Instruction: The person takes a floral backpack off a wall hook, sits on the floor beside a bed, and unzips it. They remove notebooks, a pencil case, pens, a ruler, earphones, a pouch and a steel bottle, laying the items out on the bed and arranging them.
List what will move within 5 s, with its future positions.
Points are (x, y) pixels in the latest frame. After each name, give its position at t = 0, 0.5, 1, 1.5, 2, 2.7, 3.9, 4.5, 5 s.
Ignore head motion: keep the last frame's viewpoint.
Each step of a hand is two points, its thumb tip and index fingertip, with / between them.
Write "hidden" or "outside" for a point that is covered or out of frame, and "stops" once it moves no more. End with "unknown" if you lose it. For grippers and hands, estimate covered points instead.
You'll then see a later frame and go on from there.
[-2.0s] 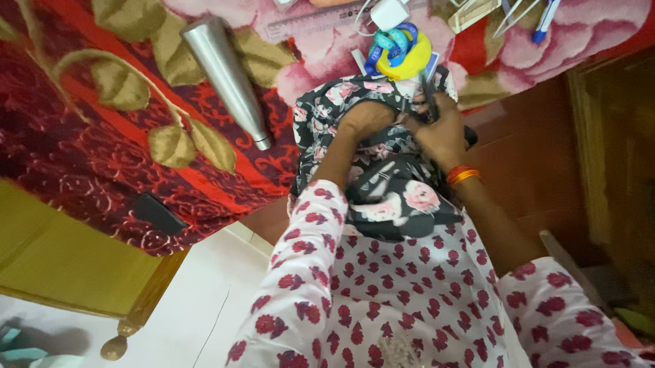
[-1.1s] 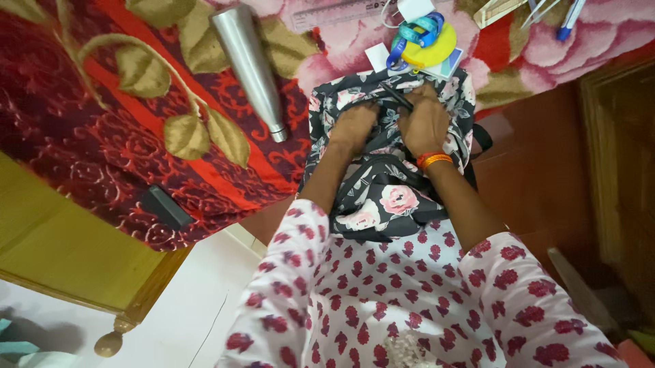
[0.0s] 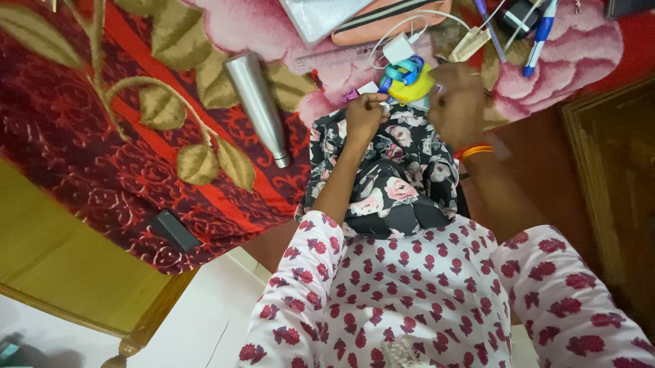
black pen: (438, 88) (459, 80) stops
round yellow coin pouch: (413, 86) (412, 86) (423, 92) (414, 93) (411, 94) (413, 80) (347, 69) (341, 89) (348, 85)
left hand: (385, 98)/(391, 88) (415, 101)/(401, 94) (401, 99)/(404, 104) (391, 89)/(393, 96) (390, 87)/(400, 96) (408, 81)/(394, 65) (342, 92)/(338, 78) (344, 108)/(340, 77) (350, 115)/(353, 83)
right hand: (435, 94)/(432, 76) (422, 103)/(419, 91) (439, 104)/(435, 97) (428, 114)/(431, 109) (425, 103)/(425, 100) (432, 83)/(424, 77) (402, 104)/(399, 94) (384, 106)/(377, 100) (372, 101)/(368, 92)

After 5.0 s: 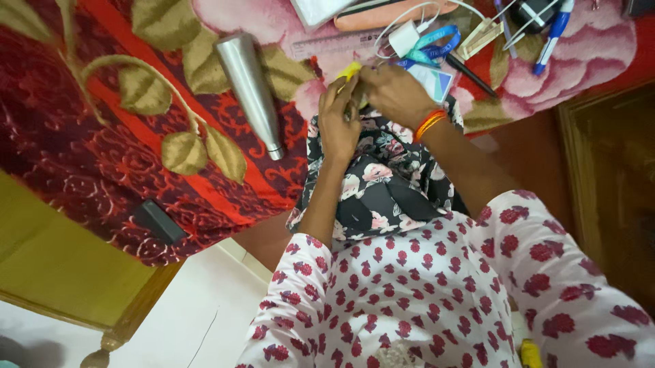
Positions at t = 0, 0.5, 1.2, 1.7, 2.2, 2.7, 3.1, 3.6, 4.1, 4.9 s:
round yellow coin pouch: (351, 75) (346, 73) (391, 78) (392, 76) (387, 73) (384, 75) (382, 77) (376, 75) (370, 79) (382, 82)
folded banknotes: (480, 39) (480, 39) (480, 39) (493, 49) (405, 79) (385, 78) (381, 78) hidden hidden hidden
left hand: (351, 106)/(356, 73) (348, 108)/(347, 71) (383, 97)/(386, 75) (384, 96)/(386, 79) (385, 97)/(388, 66) (383, 92)/(365, 71) (374, 97)/(361, 67) (380, 98)/(360, 62) (349, 104)/(342, 91) (362, 100)/(363, 87)
right hand: (375, 92)/(371, 83) (360, 96)/(355, 84) (437, 79)/(433, 63) (484, 36)/(489, 41) (406, 70)/(409, 86) (389, 73)/(399, 80) (395, 106)/(392, 83) (384, 105)/(369, 85) (361, 109)/(357, 94) (396, 83)/(399, 83)

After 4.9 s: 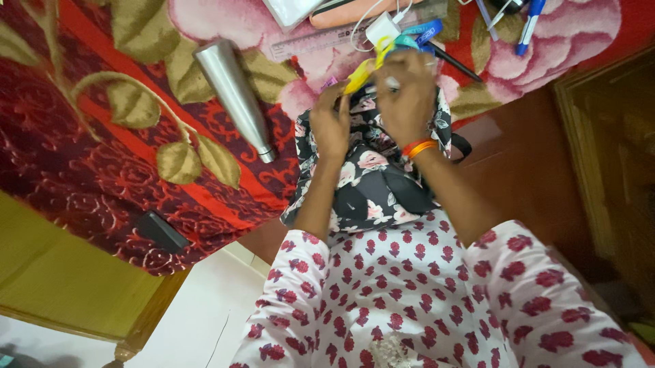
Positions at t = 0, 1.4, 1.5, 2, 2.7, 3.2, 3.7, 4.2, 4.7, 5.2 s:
black floral backpack: (370, 164) (363, 205) (365, 218) (366, 214) (365, 213) (367, 188) (364, 176) (356, 243) outside outside
round yellow coin pouch: (362, 74) (455, 66) stops
left hand: (346, 93)/(345, 80) (404, 261)/(419, 246) (414, 279)/(420, 260) (367, 157)/(367, 142) (340, 157)/(309, 134) (333, 144)/(303, 123) (310, 135)/(280, 123) (359, 267)/(388, 255) outside outside
right hand: (376, 73)/(379, 73) (381, 145)/(380, 135) (383, 144)/(378, 142) (400, 168)/(390, 117) (340, 149)/(338, 137) (337, 140)/(339, 135) (425, 139)/(436, 124) (436, 216)/(443, 162) outside outside/(249, 348)

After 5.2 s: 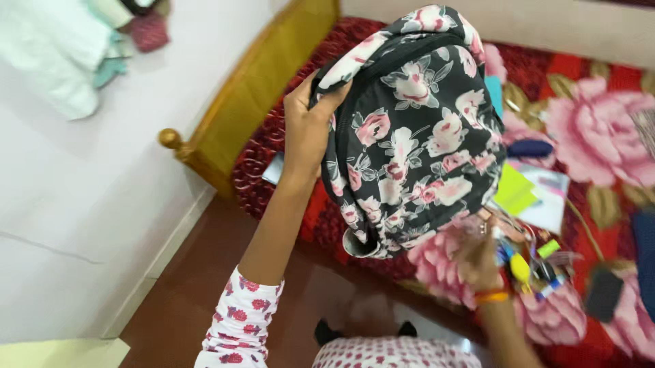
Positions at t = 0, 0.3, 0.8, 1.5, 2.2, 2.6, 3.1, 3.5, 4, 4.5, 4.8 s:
black floral backpack: (409, 133) (280, 133) (59, 111) outside outside outside outside outside outside hidden hidden
left hand: (345, 86)/(349, 75) (160, 69)/(167, 62) (26, 34)/outside outside outside outside outside outside (151, 58)/(158, 42) (308, 226)/(321, 218) (359, 261)/(368, 258)
right hand: (491, 208)/(459, 202) (348, 182)/(340, 185) (96, 29)/(106, 12) outside outside outside outside outside (155, 73)/(166, 60) (297, 251)/(308, 244) (367, 279)/(377, 272)

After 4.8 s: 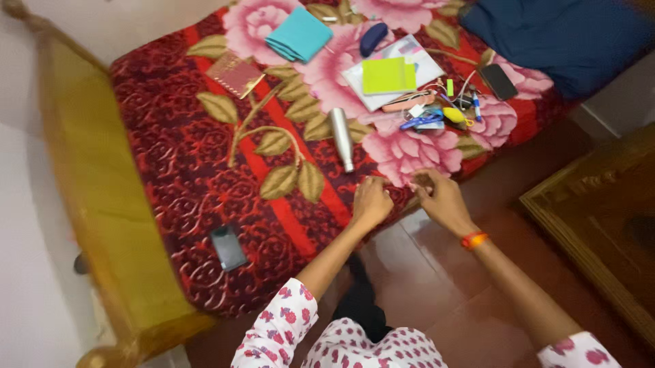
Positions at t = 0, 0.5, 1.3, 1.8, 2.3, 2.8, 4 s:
metal wristwatch: hidden hidden (455, 98) (457, 97) (428, 105) (337, 177) (269, 270)
steel water bottle: (342, 139) (342, 139) (342, 139) (342, 139) (342, 139) (342, 139) (243, 205)
left hand: (385, 192)/(386, 184) (426, 141)/(425, 136) (456, 115)/(455, 109) (456, 89)/(465, 98) (422, 103)/(429, 102) (324, 173)/(333, 168) (251, 281)/(250, 262)
right hand: (414, 188)/(413, 176) (452, 138)/(451, 129) (462, 104)/(465, 97) (459, 97)/(456, 101) (437, 106)/(436, 116) (357, 151)/(346, 151) (261, 211)/(233, 206)

